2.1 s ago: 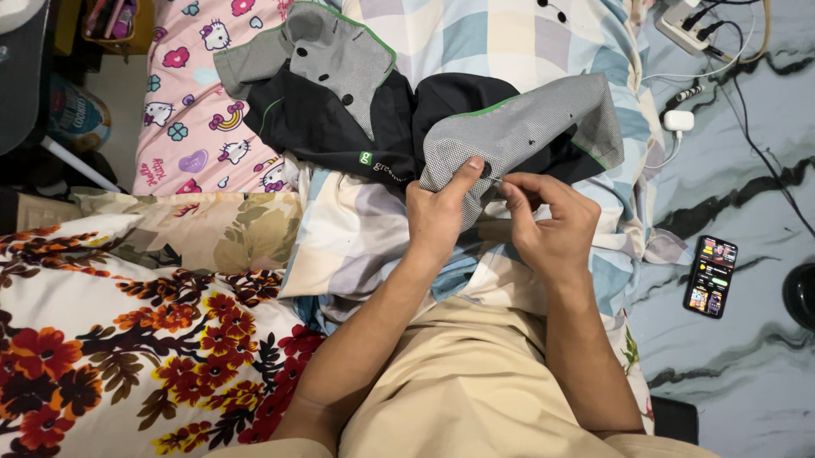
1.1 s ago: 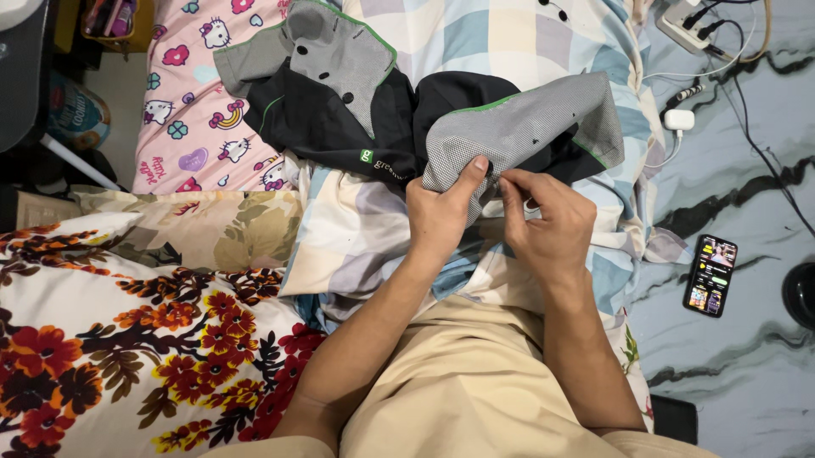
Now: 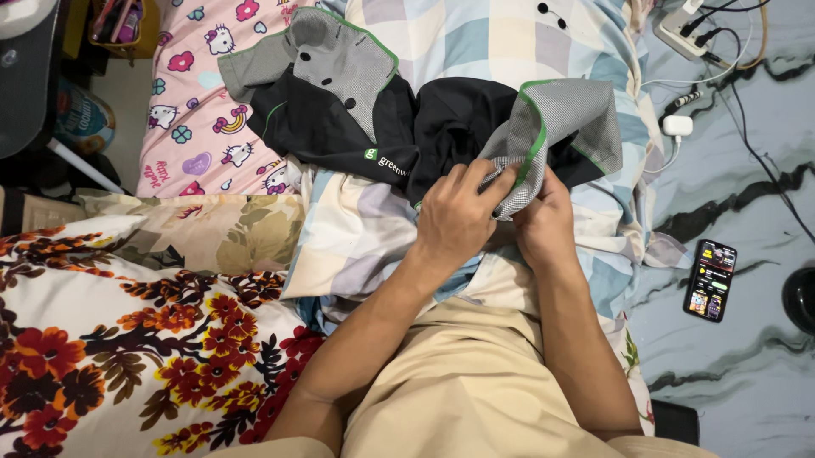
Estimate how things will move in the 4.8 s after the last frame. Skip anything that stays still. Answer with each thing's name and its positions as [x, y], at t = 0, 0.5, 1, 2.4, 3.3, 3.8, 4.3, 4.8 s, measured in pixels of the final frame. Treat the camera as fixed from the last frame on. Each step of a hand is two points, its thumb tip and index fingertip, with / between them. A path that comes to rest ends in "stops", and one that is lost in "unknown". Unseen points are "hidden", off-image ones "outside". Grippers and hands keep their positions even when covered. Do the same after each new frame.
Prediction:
left hand: [485, 199]/[515, 166] [490, 193]/[512, 168] [490, 199]/[511, 176] [495, 243]/[498, 239] [481, 219]/[506, 195] [489, 172]/[492, 159] [487, 177]/[490, 167] [487, 175]/[488, 165]
right hand: [510, 183]/[512, 160] [599, 142]/[603, 134] [517, 166]/[516, 153] unknown

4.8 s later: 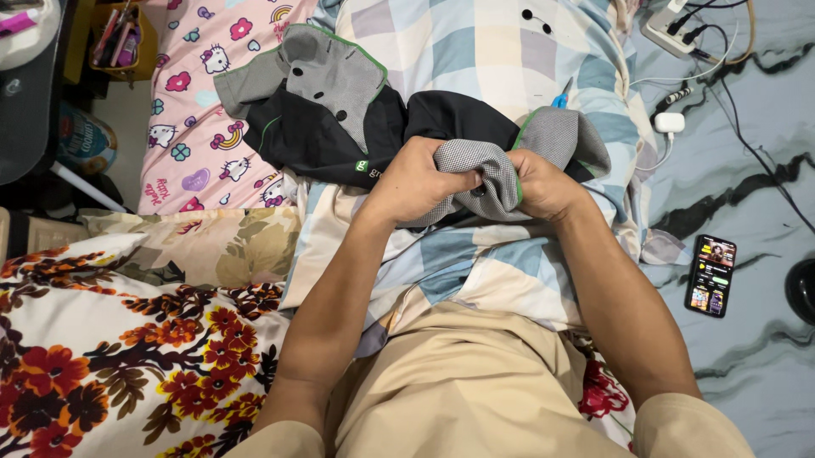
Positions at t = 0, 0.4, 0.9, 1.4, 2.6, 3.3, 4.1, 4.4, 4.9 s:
left hand: [478, 180]/[479, 170] [479, 181]/[479, 170] [479, 180]/[480, 172] [487, 176]/[489, 164] [488, 175]/[489, 165] [478, 158]/[475, 150] [471, 175]/[480, 147] [479, 164]/[479, 138] [475, 187]/[480, 159]
right hand: [484, 189]/[471, 177] [485, 186]/[471, 174] [487, 183]/[473, 171] [494, 188]/[476, 168] [507, 173]/[486, 152] [531, 88]/[535, 86] [554, 67]/[556, 66] [560, 65]/[562, 64] [563, 70]/[564, 68]

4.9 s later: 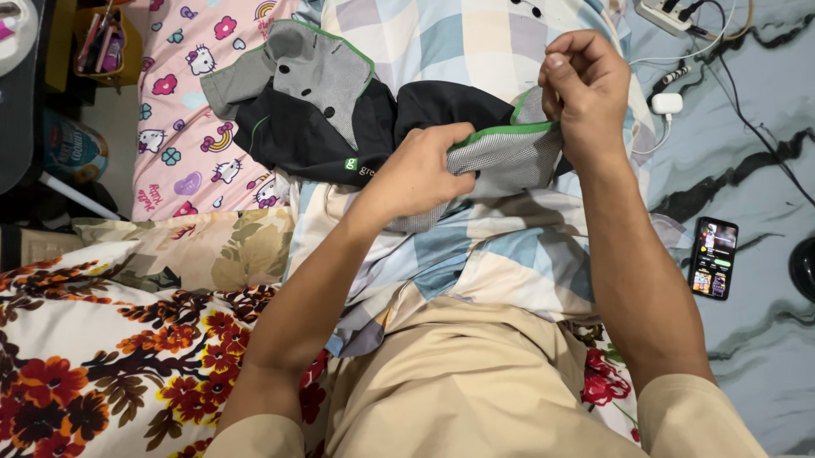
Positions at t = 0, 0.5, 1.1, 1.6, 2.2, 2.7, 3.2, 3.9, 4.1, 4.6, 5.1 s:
sewing needle with thread: hidden hidden [495, 148] [494, 138] [479, 154] [476, 156] [476, 154] hidden hidden hidden hidden
left hand: [468, 180]/[472, 151] [449, 158]/[458, 148] [451, 169]/[467, 159] [450, 166]/[473, 156] [449, 175]/[471, 160] [449, 180]/[465, 163] [452, 178]/[463, 164] [462, 177]/[462, 168] stops
right hand: [553, 55]/[554, 53] [530, 121]/[533, 118] [507, 148]/[507, 148] [505, 141]/[504, 137] [499, 156]/[494, 150] [492, 158]/[488, 150] [487, 157]/[486, 150] [493, 158]/[486, 152] stops

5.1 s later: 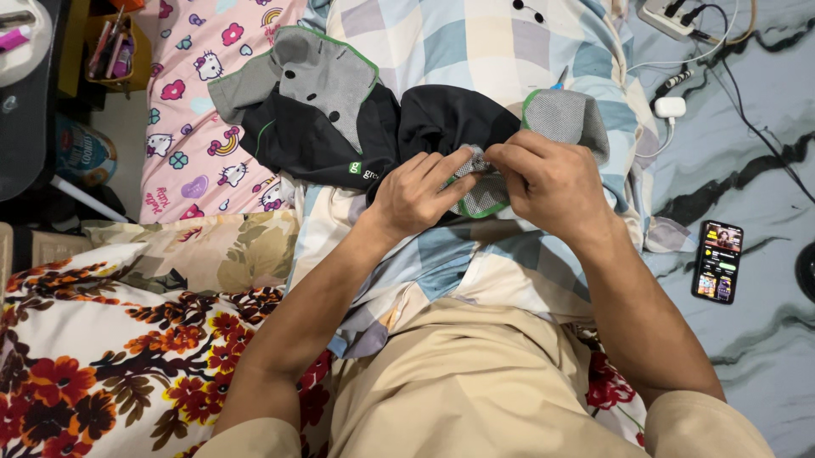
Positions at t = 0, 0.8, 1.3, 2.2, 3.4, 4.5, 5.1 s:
left hand: [463, 185]/[469, 173] [455, 181]/[473, 158] [469, 154]/[464, 161] [461, 140]/[472, 147] [470, 129]/[474, 128] [454, 120]/[446, 120] [450, 75]/[463, 83]
right hand: [500, 161]/[491, 155] [505, 163]/[487, 157] [499, 141]/[470, 130] [527, 167]/[504, 130] [484, 139]/[487, 127] [784, 17]/[771, 37] [513, 79]/[511, 83]

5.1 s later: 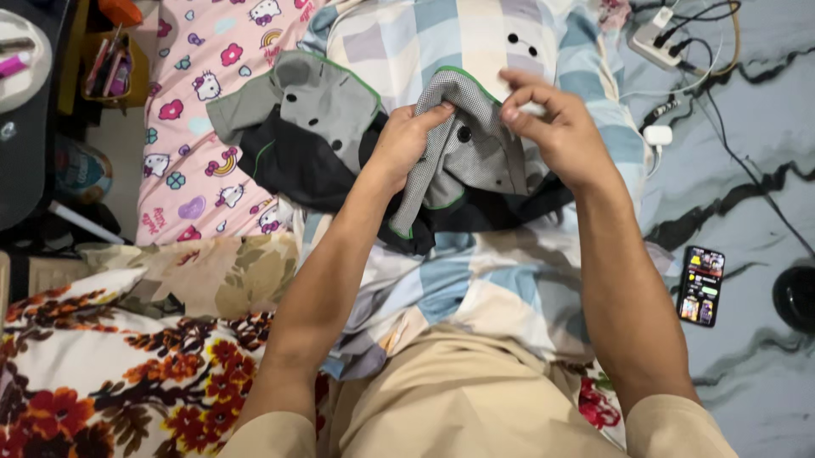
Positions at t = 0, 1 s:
black and gray garment with green trim: [400, 155] [411, 186]
left hand: [447, 106]/[459, 112] [431, 86]/[422, 65]
right hand: [507, 115]/[506, 117] [479, 87]/[480, 89]

